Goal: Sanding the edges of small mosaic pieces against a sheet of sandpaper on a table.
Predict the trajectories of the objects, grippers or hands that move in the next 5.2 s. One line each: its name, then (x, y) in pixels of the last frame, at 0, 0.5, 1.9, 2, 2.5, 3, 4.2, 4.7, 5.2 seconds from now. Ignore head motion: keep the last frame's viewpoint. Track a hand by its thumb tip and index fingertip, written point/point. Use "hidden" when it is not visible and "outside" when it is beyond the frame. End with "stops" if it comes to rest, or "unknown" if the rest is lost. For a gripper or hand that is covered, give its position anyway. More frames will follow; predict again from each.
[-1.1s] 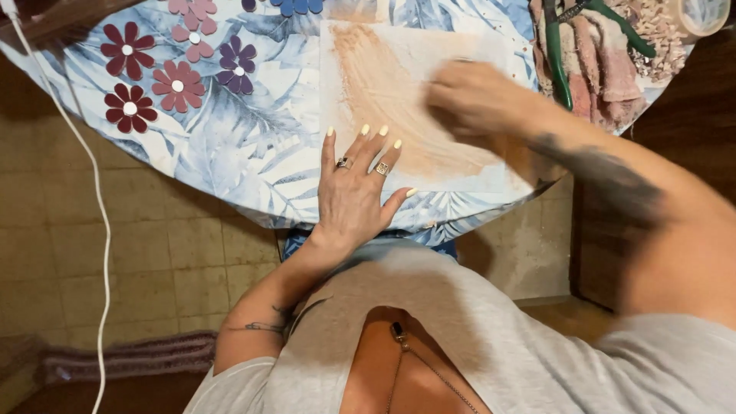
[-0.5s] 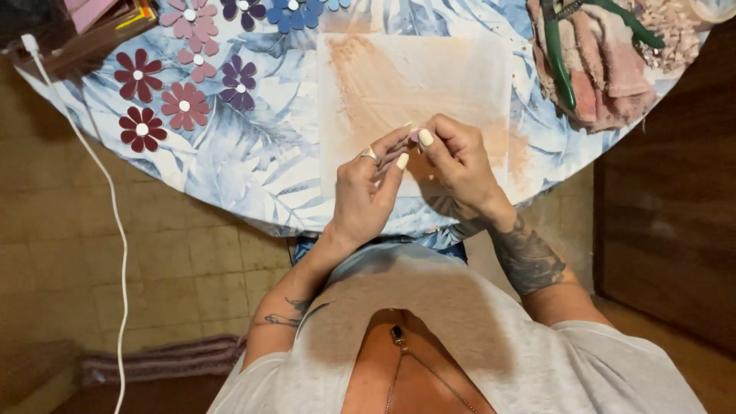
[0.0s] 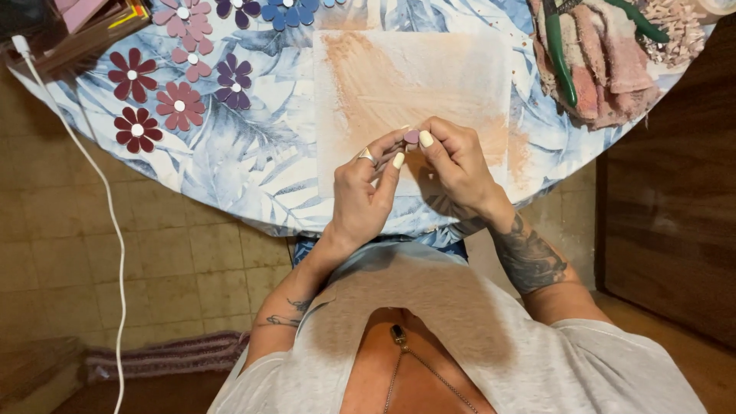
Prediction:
small round purple mosaic piece: (412, 137) (412, 143) (394, 165) (393, 166) (394, 165) (400, 156) (397, 138) (401, 147) hidden
left hand: (396, 159)/(406, 131) (399, 167)/(405, 140) (388, 174)/(393, 154) (389, 175)/(391, 155) (388, 178)/(388, 160) (395, 177)/(387, 160) (388, 167)/(382, 126) (392, 163)/(399, 138) (407, 175)/(402, 147)
right hand: (420, 134)/(420, 156) (414, 142)/(418, 154) (403, 151)/(410, 176) (403, 155)/(412, 179) (392, 179)/(402, 184) (398, 153)/(398, 166) (402, 143)/(408, 156) (404, 145)/(414, 163) (408, 75)/(416, 78)

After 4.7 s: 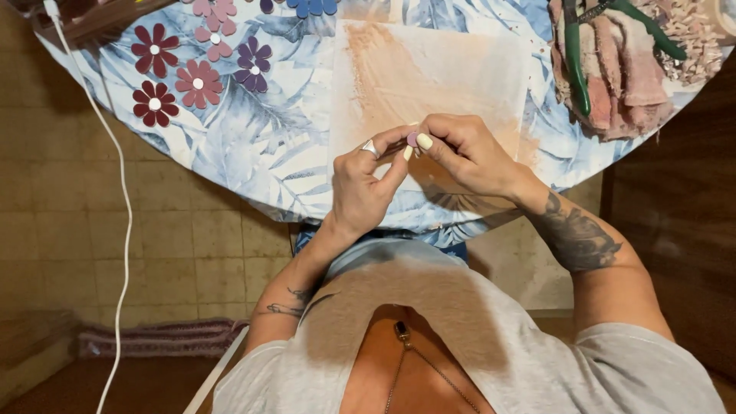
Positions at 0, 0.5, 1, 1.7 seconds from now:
left hand: (403, 153)/(412, 129) (417, 168)/(413, 140) (417, 170)/(410, 139) (413, 143)/(416, 124)
right hand: (417, 136)/(425, 155) (425, 71)/(433, 74) (507, 107)/(500, 98) (422, 122)/(426, 142)

